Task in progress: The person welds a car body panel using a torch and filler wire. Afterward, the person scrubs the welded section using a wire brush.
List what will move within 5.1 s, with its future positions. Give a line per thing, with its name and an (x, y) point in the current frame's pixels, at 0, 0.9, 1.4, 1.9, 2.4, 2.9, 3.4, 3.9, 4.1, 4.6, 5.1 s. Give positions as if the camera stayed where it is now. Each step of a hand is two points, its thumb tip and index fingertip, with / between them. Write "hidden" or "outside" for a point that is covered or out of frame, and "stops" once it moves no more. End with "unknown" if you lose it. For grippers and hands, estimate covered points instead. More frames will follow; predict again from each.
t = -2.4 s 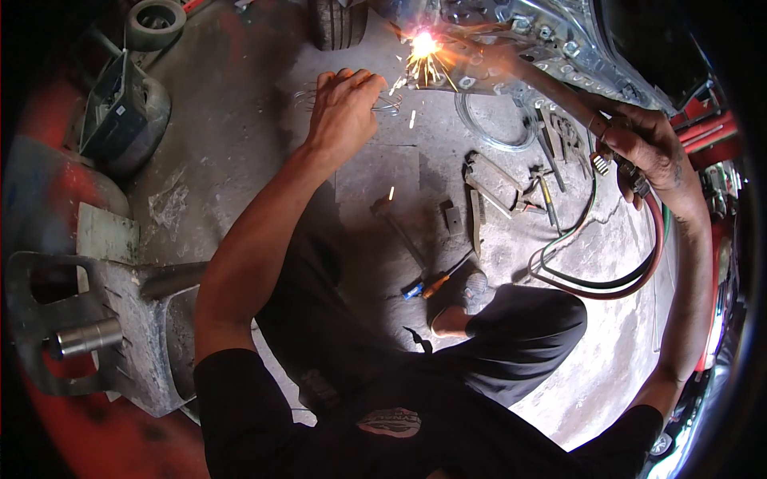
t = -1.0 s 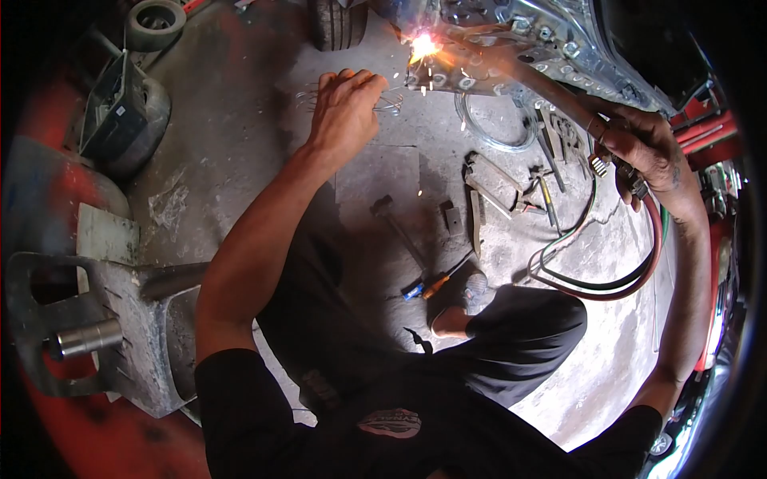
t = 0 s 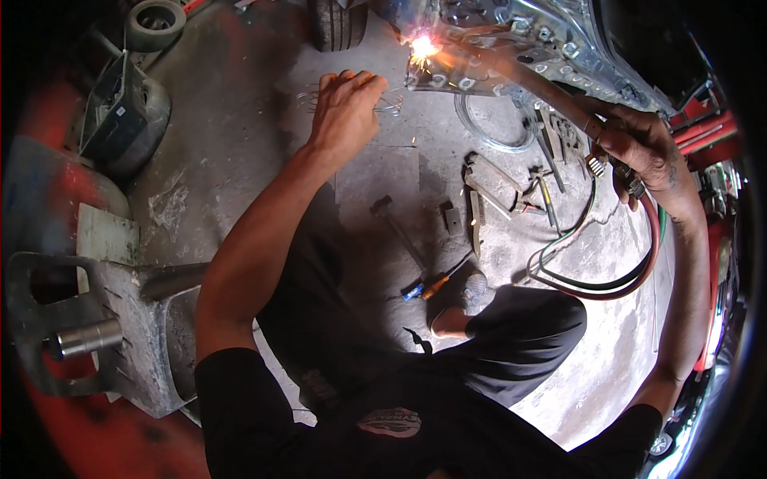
small looped bundle of filler wire: (351, 103) (351, 102) (351, 102) (352, 101) (351, 102) (351, 101) (352, 100) (351, 100) (351, 100) (352, 101) (364, 121)
left hand: (363, 104)/(381, 91) (364, 105)/(379, 93) (365, 105)/(378, 95) (366, 105)/(381, 94) (363, 104)/(381, 90) (365, 103)/(381, 93) (364, 103)/(381, 91) (364, 103)/(381, 91) (363, 102)/(380, 91) (365, 102)/(381, 91) (390, 124)/(397, 112)

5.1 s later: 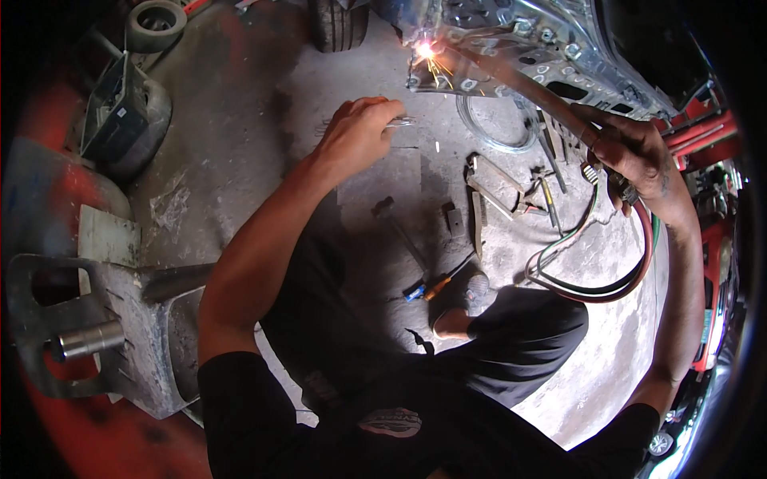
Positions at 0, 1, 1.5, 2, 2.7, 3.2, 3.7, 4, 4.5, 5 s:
gas welding torch: (549, 101) (506, 192) (535, 165) (537, 152) (540, 132) (532, 130) (529, 129) stops
small looped bundle of filler wire: (366, 123) (334, 212) (318, 155) (340, 137) (371, 126) (381, 121) stops
left hand: (393, 126)/(399, 114) (311, 182)/(330, 183) (300, 138)/(327, 145) (336, 127)/(349, 120) (375, 124)/(381, 118) (388, 130)/(391, 115) stops
right hand: (601, 146)/(579, 113) (527, 261)/(523, 211) (563, 220)/(550, 180) (567, 215)/(557, 176) (565, 205)/(560, 167) (559, 205)/(554, 168) (556, 205)/(551, 167) stops

